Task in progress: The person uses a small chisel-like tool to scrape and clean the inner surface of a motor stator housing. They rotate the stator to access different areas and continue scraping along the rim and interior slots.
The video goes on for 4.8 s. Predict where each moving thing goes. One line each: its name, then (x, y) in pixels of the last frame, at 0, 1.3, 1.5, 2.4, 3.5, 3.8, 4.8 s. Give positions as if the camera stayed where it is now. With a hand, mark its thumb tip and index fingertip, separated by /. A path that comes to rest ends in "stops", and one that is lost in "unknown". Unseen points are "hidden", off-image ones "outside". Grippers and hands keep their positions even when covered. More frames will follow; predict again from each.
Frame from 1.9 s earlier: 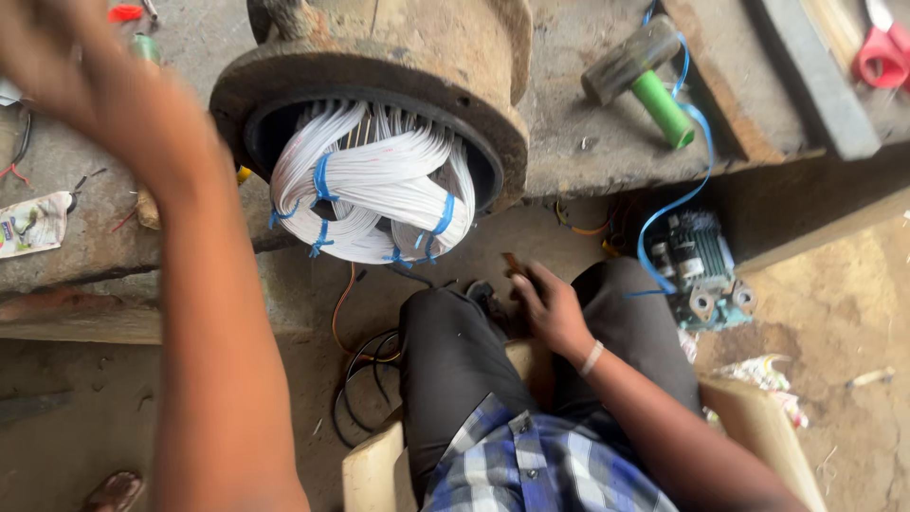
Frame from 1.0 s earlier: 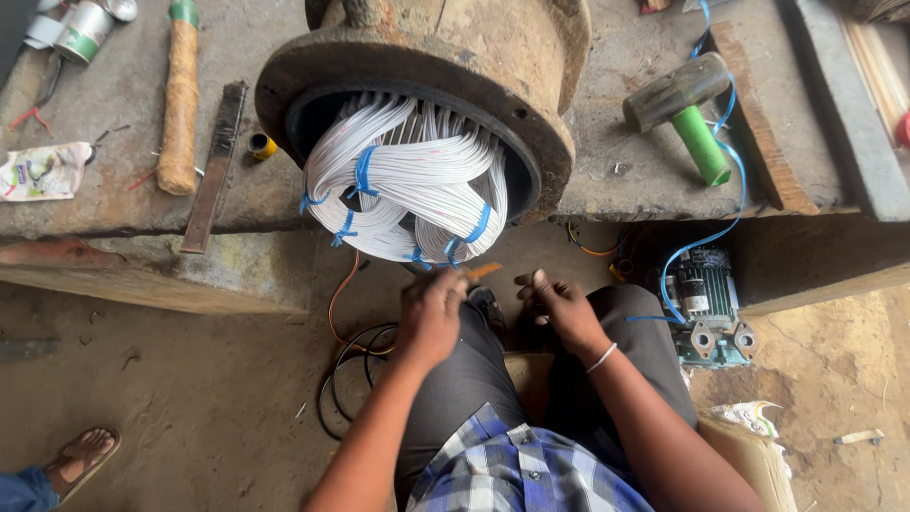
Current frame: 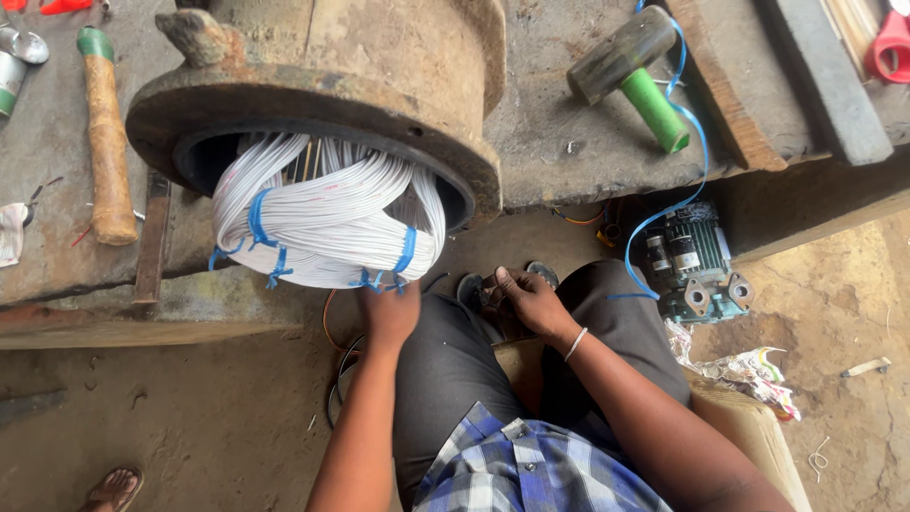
left hand: (410, 263)/(407, 254) (426, 255)/(418, 244) (415, 260)/(404, 250) (403, 256)/(399, 257) (395, 267)/(382, 254) (407, 259)/(400, 246) (393, 269)/(383, 259)
right hand: (496, 266)/(486, 291) (485, 261)/(484, 295) (487, 263)/(480, 290) (483, 258)/(470, 280) stops

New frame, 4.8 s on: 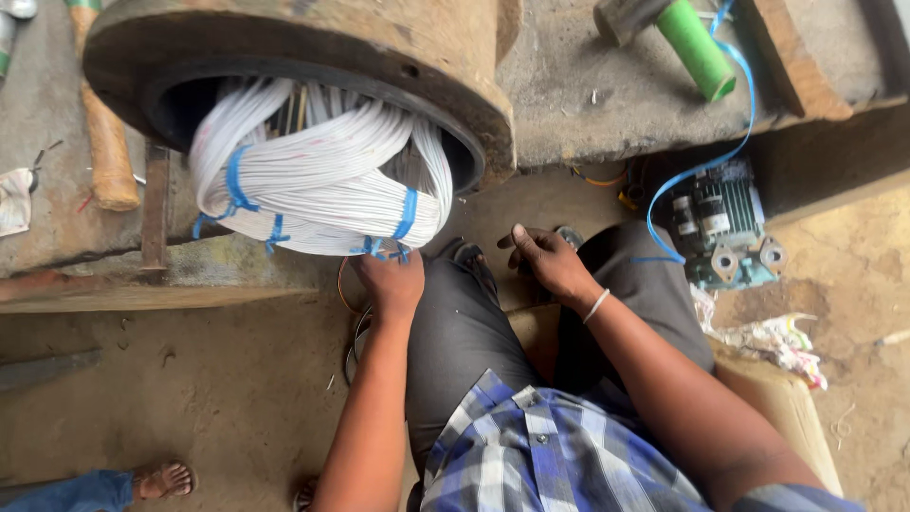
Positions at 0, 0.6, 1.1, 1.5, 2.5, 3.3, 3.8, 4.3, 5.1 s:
left hand: (410, 235)/(399, 224) (422, 236)/(409, 225) (422, 233)/(417, 235) (418, 233)/(411, 228) (437, 220)/(433, 223) (429, 232)/(426, 232) (412, 224)/(409, 226) (432, 225)/(419, 213) (452, 215)/(442, 206)

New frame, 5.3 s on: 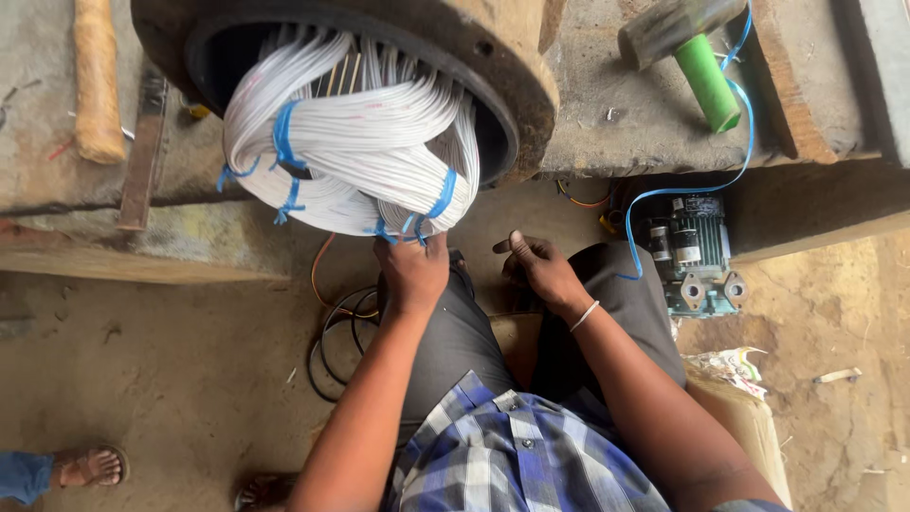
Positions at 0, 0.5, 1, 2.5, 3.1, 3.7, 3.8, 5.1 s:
small orange-tipped scraper blade: (480, 199) (485, 198) (480, 214) hidden hidden (492, 200) (503, 196) (527, 216)
left hand: (445, 215)/(437, 209) (468, 208)/(460, 200) (460, 228)/(462, 223) (458, 261)/(455, 241) (460, 259)/(459, 241) (457, 261)/(457, 244) (457, 262)/(457, 246) (467, 267)/(467, 259)
right hand: (505, 229)/(488, 252) (504, 230)/(488, 253) (507, 233)/(498, 243) (502, 207)/(504, 194) (504, 214)/(506, 203) (491, 213)/(495, 198) (489, 214)/(493, 202) (519, 229)/(538, 204)

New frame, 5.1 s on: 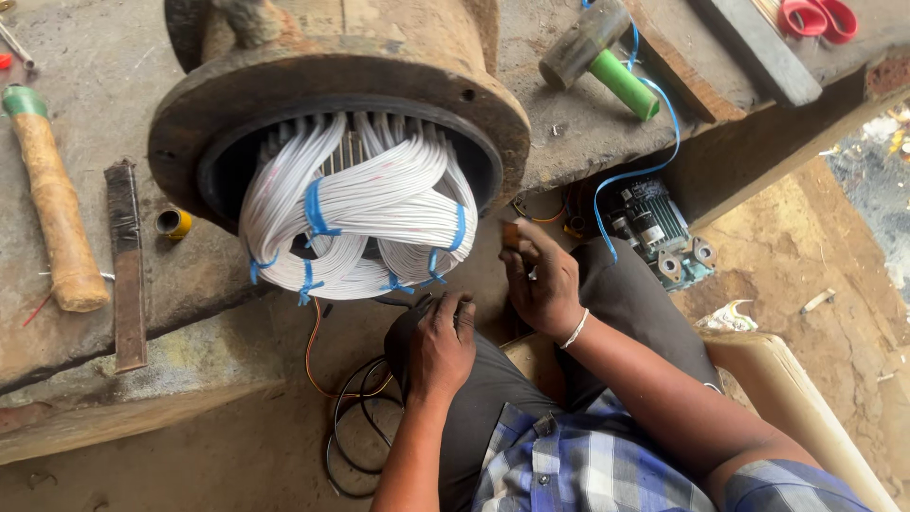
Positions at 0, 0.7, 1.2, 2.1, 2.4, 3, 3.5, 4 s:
small orange-tipped scraper blade: (512, 238) (483, 236) (620, 148) (526, 198) (533, 196) (501, 248) (512, 226) (520, 186)
motor stator housing with white windings: (341, 117) (341, 117) (341, 117) (341, 117) (341, 117) (329, 104) (345, 86) (356, 94)
left hand: (470, 303)/(466, 296) (469, 299)/(465, 294) (260, 344)/(258, 316) outside outside (487, 35)/(426, 42) outside outside
right hand: (508, 252)/(518, 224) (487, 239)/(482, 242) (605, 157)/(594, 154) (531, 200)/(520, 198) (532, 215)/(546, 180) (496, 266)/(503, 225) (515, 238)/(522, 221) (511, 207)/(530, 172)

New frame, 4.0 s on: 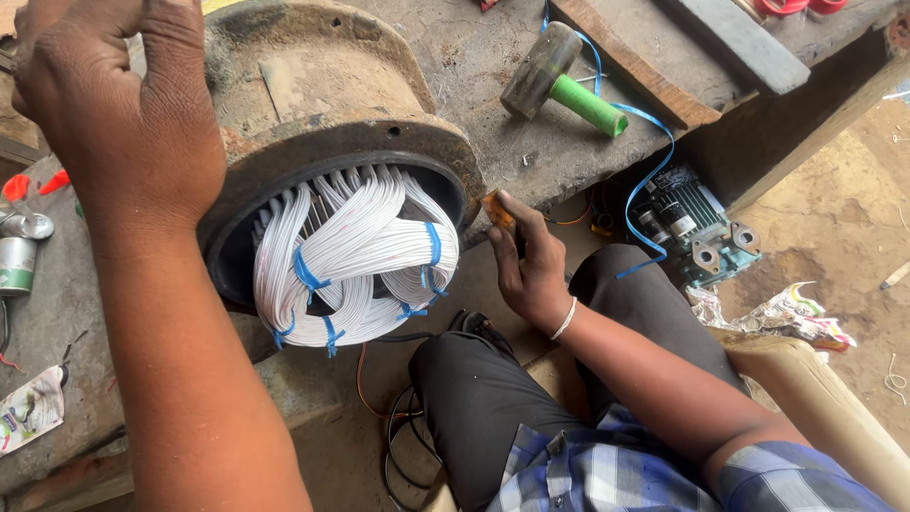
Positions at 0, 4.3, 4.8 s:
small orange-tipped scraper blade: (500, 216) (503, 195) (495, 173)
right hand: (496, 237)/(506, 203) (503, 202)/(504, 167) (497, 181)/(494, 147)

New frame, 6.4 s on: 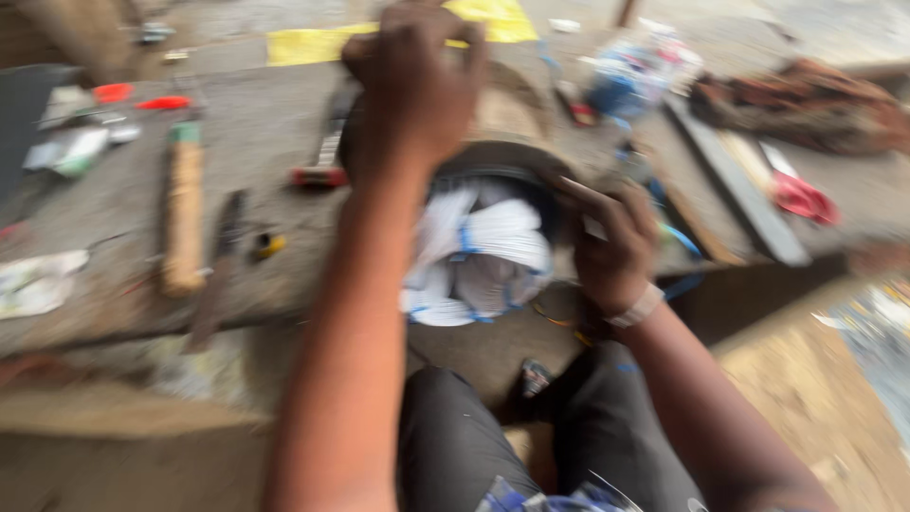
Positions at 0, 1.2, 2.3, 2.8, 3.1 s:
small orange-tipped scraper blade: (566, 192) (540, 144) (537, 167) (565, 213) (556, 249)
left hand: (480, 26)/(462, 35) (492, 11)/(473, 15) (473, 32)/(463, 46) (469, 30)/(448, 56) (462, 34)/(439, 60)
right hand: (572, 207)/(567, 181) (563, 166)/(564, 170) (557, 195)/(559, 192) (563, 227)/(571, 228) (549, 259)/(561, 262)

